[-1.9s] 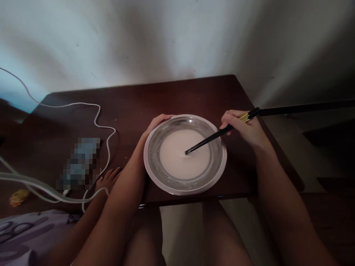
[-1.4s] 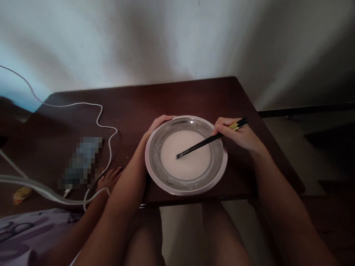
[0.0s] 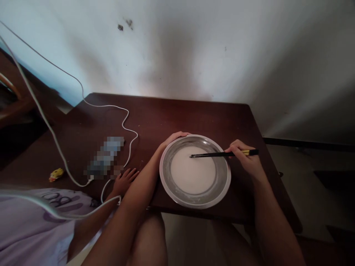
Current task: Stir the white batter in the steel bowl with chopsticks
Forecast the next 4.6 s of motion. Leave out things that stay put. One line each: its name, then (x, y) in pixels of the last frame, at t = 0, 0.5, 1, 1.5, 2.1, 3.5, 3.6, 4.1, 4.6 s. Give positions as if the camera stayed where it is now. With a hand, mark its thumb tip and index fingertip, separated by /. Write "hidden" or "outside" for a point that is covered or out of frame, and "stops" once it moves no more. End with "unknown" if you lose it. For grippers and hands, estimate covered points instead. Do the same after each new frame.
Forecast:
pair of black chopsticks with gold bands: (224, 154) (229, 156) (231, 159) (219, 162) (227, 155) (234, 163) (225, 166) (222, 165) (223, 160)
right hand: (229, 147)/(226, 155) (233, 146)/(229, 155) (232, 146)/(230, 157) (224, 151)/(223, 160) (231, 144)/(229, 155) (250, 150)/(235, 162) (239, 154)/(229, 164) (230, 155)/(226, 164) (229, 153)/(225, 159)

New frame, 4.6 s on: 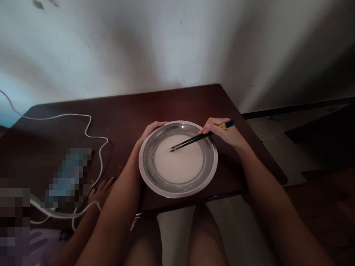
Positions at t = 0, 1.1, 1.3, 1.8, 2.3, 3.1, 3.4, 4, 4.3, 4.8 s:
pair of black chopsticks with gold bands: (202, 136) (209, 139) (208, 134) (215, 132) (212, 136) (213, 135) (210, 131) (206, 138) (214, 133) (209, 136)
right hand: (205, 125)/(205, 135) (209, 122)/(210, 136) (209, 121)/(209, 133) (215, 115)/(214, 130) (211, 120)/(212, 134) (211, 117)/(212, 132) (210, 117)/(209, 130) (205, 124)/(208, 136) (212, 116)/(212, 130) (208, 121)/(209, 134)

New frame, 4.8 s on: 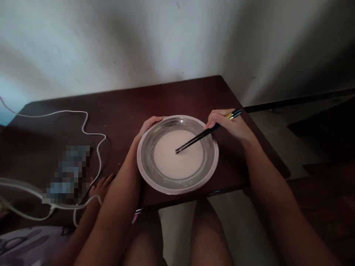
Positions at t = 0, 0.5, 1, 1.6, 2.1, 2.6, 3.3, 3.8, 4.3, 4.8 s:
pair of black chopsticks with gold bands: (209, 131) (203, 130) (213, 125) (204, 134) (205, 128) (213, 126) (206, 127) (213, 128) (205, 133) (202, 129)
right hand: (208, 115)/(209, 128) (205, 118)/(205, 128) (212, 110)/(211, 124) (204, 123)/(205, 131) (205, 119)/(205, 127) (211, 111)/(211, 125) (206, 115)/(207, 126) (209, 113)/(211, 126) (204, 119)/(206, 130) (203, 120)/(203, 128)

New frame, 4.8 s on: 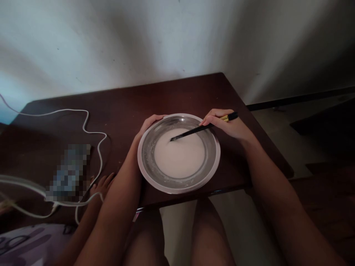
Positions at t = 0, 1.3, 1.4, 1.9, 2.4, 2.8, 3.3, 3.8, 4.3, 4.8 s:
pair of black chopsticks with gold bands: (204, 127) (215, 124) (212, 129) (203, 130) (209, 125) (208, 125) (214, 126) (207, 132) (205, 127) (212, 126)
right hand: (205, 118)/(205, 127) (211, 111)/(213, 125) (209, 114)/(211, 127) (205, 119)/(205, 128) (208, 114)/(208, 124) (208, 115)/(208, 125) (210, 113)/(212, 126) (206, 118)/(207, 129) (205, 117)/(206, 127) (209, 113)/(210, 125)

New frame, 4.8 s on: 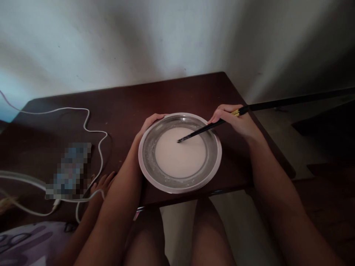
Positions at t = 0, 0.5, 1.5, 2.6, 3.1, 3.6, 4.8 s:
pair of black chopsticks with gold bands: (213, 126) (210, 130) (211, 125) (208, 127) (216, 127) (206, 129) (205, 127)
left hand: (164, 115)/(171, 115) (164, 116)/(171, 114) (165, 115)/(171, 114) (165, 115)/(171, 113) (164, 116)/(172, 114) (164, 116)/(171, 113) (161, 114)/(163, 119)

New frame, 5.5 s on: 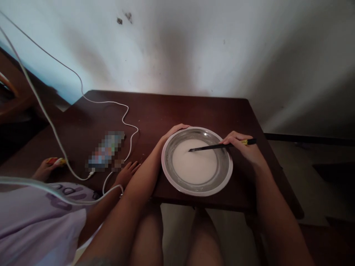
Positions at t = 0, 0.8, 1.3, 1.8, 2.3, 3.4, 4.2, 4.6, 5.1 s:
pair of black chopsticks with gold bands: (222, 146) (225, 146) (232, 148) (224, 149) (227, 145) (229, 145) (223, 151) (220, 150) (227, 146)

